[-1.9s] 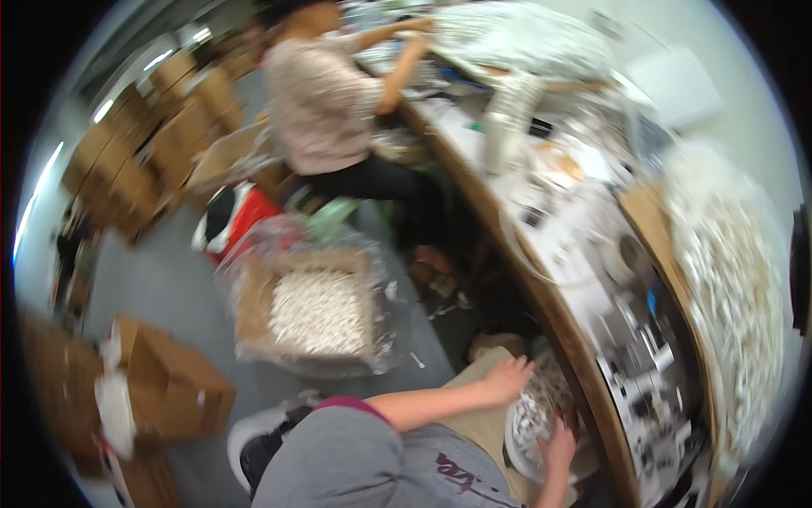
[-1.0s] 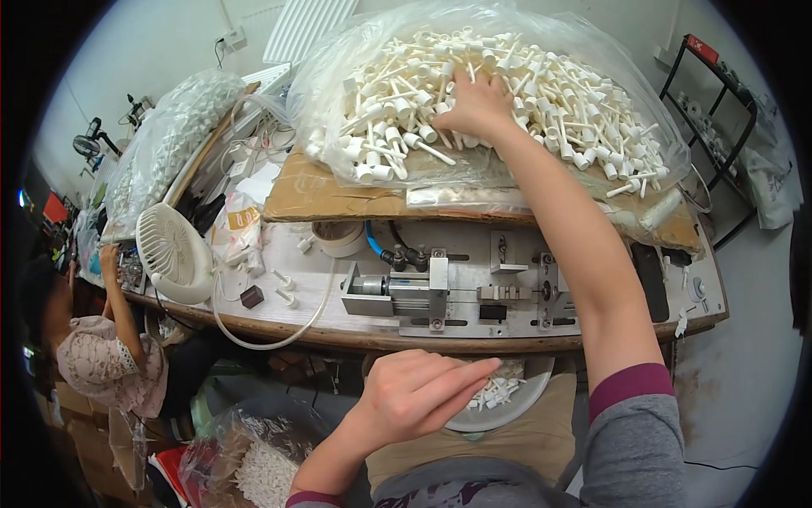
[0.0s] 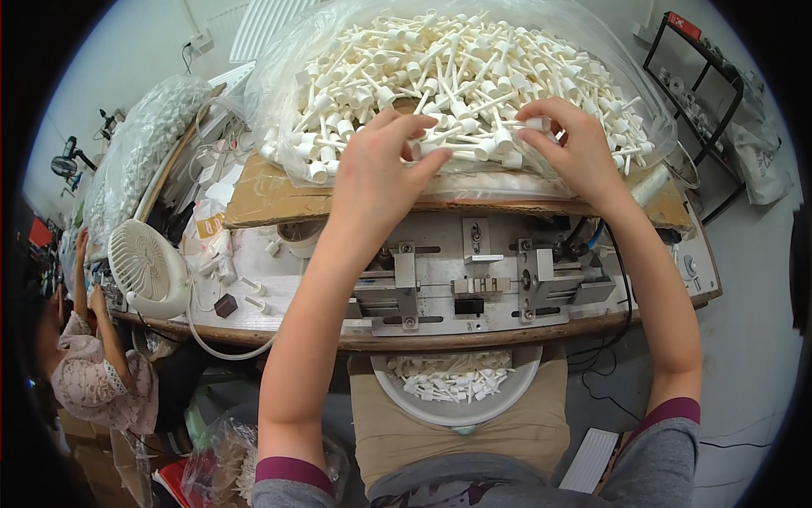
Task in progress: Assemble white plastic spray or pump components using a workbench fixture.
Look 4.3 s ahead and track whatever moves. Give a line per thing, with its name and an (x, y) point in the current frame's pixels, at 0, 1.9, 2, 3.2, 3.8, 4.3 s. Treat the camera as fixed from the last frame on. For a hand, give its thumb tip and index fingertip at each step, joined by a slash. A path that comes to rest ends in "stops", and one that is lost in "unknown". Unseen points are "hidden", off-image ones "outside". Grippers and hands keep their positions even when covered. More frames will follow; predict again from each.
white plastic cap with stem: (533, 124) (468, 278) (469, 278) hidden hidden hidden
white plastic cap with stem: hidden (522, 147) (525, 153) (474, 308) hidden hidden
white plastic cap with stem: hidden hidden hidden (533, 213) (467, 277) hidden
white plastic cap with stem: hidden hidden hidden hidden (481, 179) (471, 286)
left hand: (440, 151)/(431, 127) (522, 153)/(515, 135) (526, 162)/(520, 141) (493, 275)/(488, 235) (492, 207)/(490, 172) (470, 344)/(475, 323)
right hand: (525, 133)/(523, 117) (482, 339)/(479, 322) (483, 339)/(480, 321) (538, 246)/(540, 220) (483, 341)/(479, 316) (489, 149)/(493, 126)

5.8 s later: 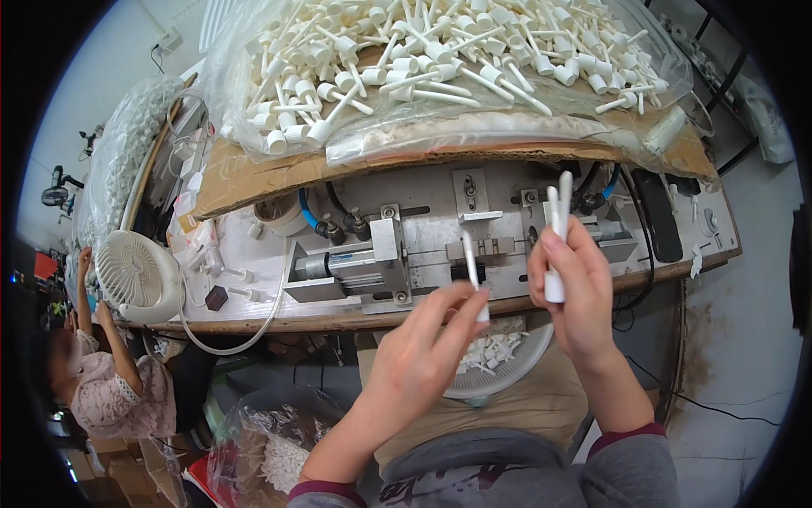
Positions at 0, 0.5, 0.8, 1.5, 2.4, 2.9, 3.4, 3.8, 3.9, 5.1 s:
white plastic cap with stem: (475, 273) (464, 248) (473, 269) hidden hidden hidden hidden hidden hidden hidden
white plastic cap with stem: (554, 254) (548, 289) (508, 291) hidden hidden hidden hidden hidden hidden hidden
white plastic cap with stem: (565, 213) (577, 247) (547, 257) hidden hidden (519, 372) (517, 368) (508, 361) (523, 343) (467, 239)
left hand: (482, 329)/(491, 292) (479, 315)/(486, 285) (495, 346)/(506, 315) (490, 394)/(457, 368) unknown
right hand: (546, 232)/(536, 249) (556, 257)/(539, 264) (538, 267)/(516, 271) (600, 273)/(563, 267) (526, 334)/(487, 324) (521, 357)/(496, 355) (512, 375)/(487, 373) (500, 369)/(475, 360) (519, 343)/(489, 341) (515, 124)/(494, 97)

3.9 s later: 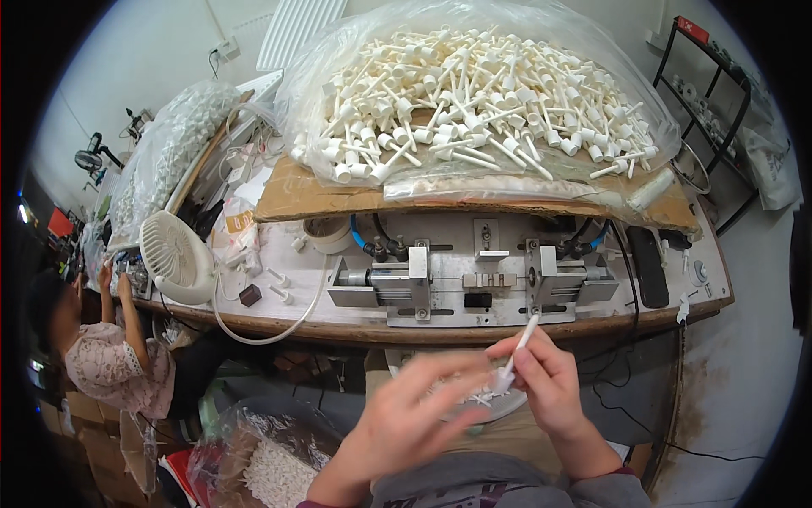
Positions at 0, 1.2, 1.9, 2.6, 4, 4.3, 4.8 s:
white plastic cap with stem: (518, 353) (480, 274) hidden hidden hidden hidden hidden
white plastic cap with stem: hidden (495, 190) (478, 284) hidden hidden hidden hidden
white plastic cap with stem: hidden (517, 189) (542, 306) (488, 299) hidden hidden hidden
white plastic cap with stem: hidden hidden (553, 273) (541, 298) (478, 271) hidden hidden
white plastic cap with stem: hidden hidden hidden hidden (511, 141) (506, 229) (478, 286)
white plastic cap with stem: hidden hidden hidden hidden hidden (529, 216) (556, 258)
left hand: (480, 422)/(498, 403) (479, 330)/(483, 311) (478, 335)/(482, 313) (495, 350)/(495, 317) (480, 331)/(480, 311) (493, 331)/(493, 294) (480, 341)/(482, 320)
right hand: (514, 352)/(490, 350) (524, 184)/(511, 164) (544, 303)/(538, 276) (532, 310)/(527, 287) (523, 159)/(519, 143) (529, 216)/(523, 194) (534, 282)/(543, 241)

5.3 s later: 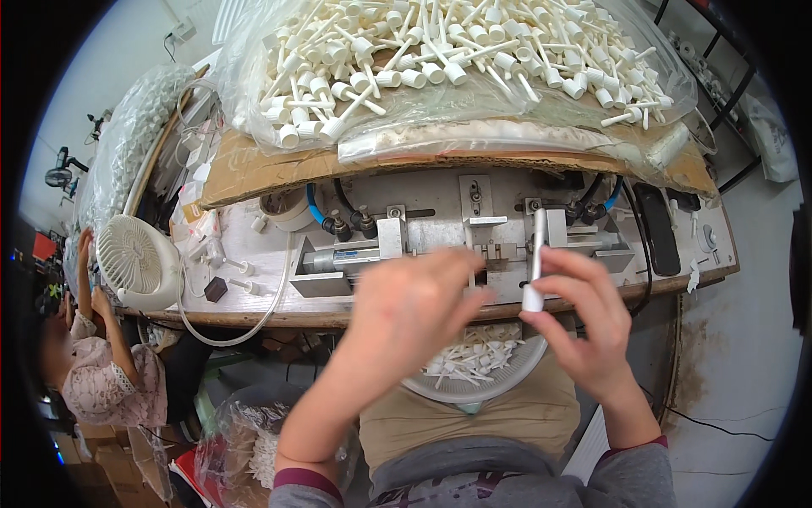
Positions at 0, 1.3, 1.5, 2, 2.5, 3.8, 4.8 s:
white plastic cap with stem: hidden (460, 287) (474, 271) (466, 245) (471, 309) hidden hidden
handful of white plastic pump parts: hidden (411, 76) (448, 88) (476, 93) (476, 93) (476, 93) hidden
white plastic cap with stem: hidden hidden hidden (548, 90) (456, 259) hidden hidden
left hand: (477, 298)/(475, 267) (460, 332)/(465, 301) (476, 323)/(480, 296) (465, 316)/(471, 284) (461, 308)/(460, 276) (479, 319)/(479, 293) (514, 306)/(490, 262)
right hand: (530, 312)/(541, 284) (403, 101)/(412, 67) (450, 107)/(441, 83) (540, 108)/(533, 105) (531, 95)/(528, 62) (540, 92)/(527, 68) (525, 85)/(521, 60)

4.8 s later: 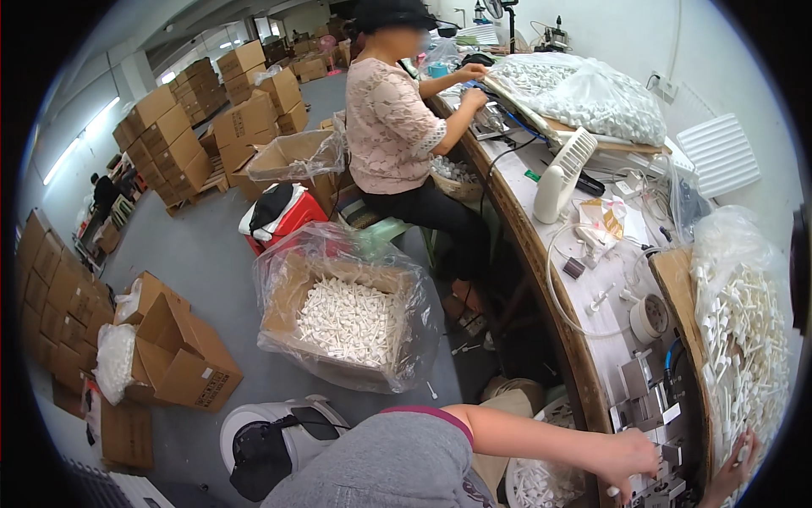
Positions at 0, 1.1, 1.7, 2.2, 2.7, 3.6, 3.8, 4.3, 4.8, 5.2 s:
white plastic cap with stem: hidden hidden (687, 499) (672, 500) (660, 502) (644, 476) (652, 454) hidden hidden hidden
white plastic cap with stem: hidden hidden hidden hidden hidden (732, 424) (728, 427) (679, 456) (654, 453) hidden
white plastic cap with stem: hidden hidden hidden hidden hidden hidden hidden (731, 428) (727, 425) (742, 444)
left hand: (625, 495)/(647, 470) (635, 472)/(642, 465) (630, 487)/(635, 476) (620, 492)/(623, 482) (620, 477)/(633, 470) (711, 447)/(721, 430) (721, 438)/(727, 411) (653, 463)/(674, 460) (617, 473)/(632, 467) (642, 468)/(655, 462)
right hand: (738, 438)/(748, 428) (697, 504)/(690, 479) outside/(687, 503) outside/(668, 505) outside (618, 495)/(637, 487) (617, 484)/(630, 476) (666, 468)/(677, 464) (722, 438)/(724, 427) (723, 461)/(739, 443)

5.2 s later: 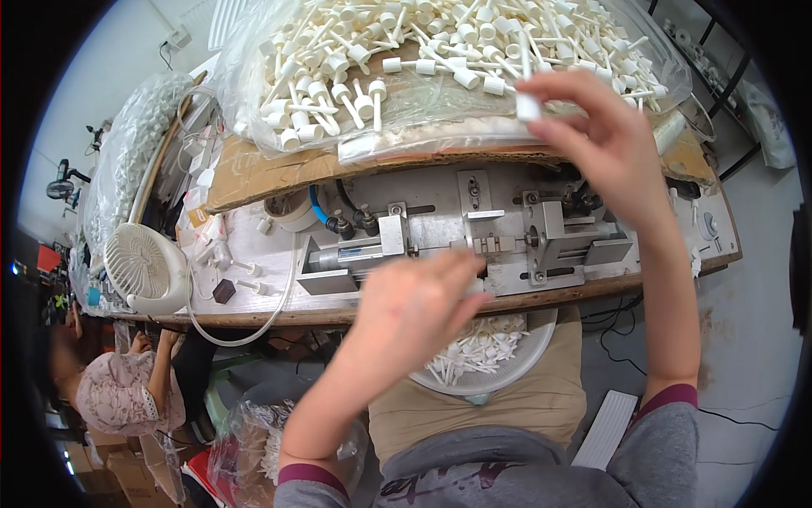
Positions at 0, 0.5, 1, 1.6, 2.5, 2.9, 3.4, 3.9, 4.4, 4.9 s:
white plastic cap with stem: (527, 80) (467, 244) (472, 272) hidden hidden hidden hidden hidden hidden hidden
white plastic cap with stem: (377, 102) (391, 104) (404, 91) (403, 220) (465, 241) hidden hidden hidden hidden hidden
white plastic cap with stem: hidden hidden hidden hidden (501, 8) (504, 253) (468, 276) (469, 263) hidden hidden
white plastic cap with stem: hidden hidden hidden hidden hidden hidden (559, 275) (553, 269) (469, 267) (469, 258)
handful of white plastic pump parts: hidden hidden hidden (439, 70) (552, 73) (564, 273) (586, 285) (572, 331) (568, 305) (562, 312)
left hand: (468, 287)/(471, 262) (361, 102)/(389, 85) (416, 110)/(403, 82) (408, 262)/(422, 218) (472, 306)/(476, 280) (490, 322)/(481, 262) (474, 319)/(473, 295) (489, 320)/(487, 283) (468, 314)/(476, 286) (506, 341)/(512, 291)
right hand: (539, 127)/(521, 85) (494, 315)/(485, 284) (485, 285)/(482, 259) (461, 81)/(446, 59) (538, 37)/(523, 35) (532, 269)/(533, 254) (563, 274)/(566, 249) (544, 331)/(546, 304) (542, 310)/(553, 292) (576, 294)/(560, 301)

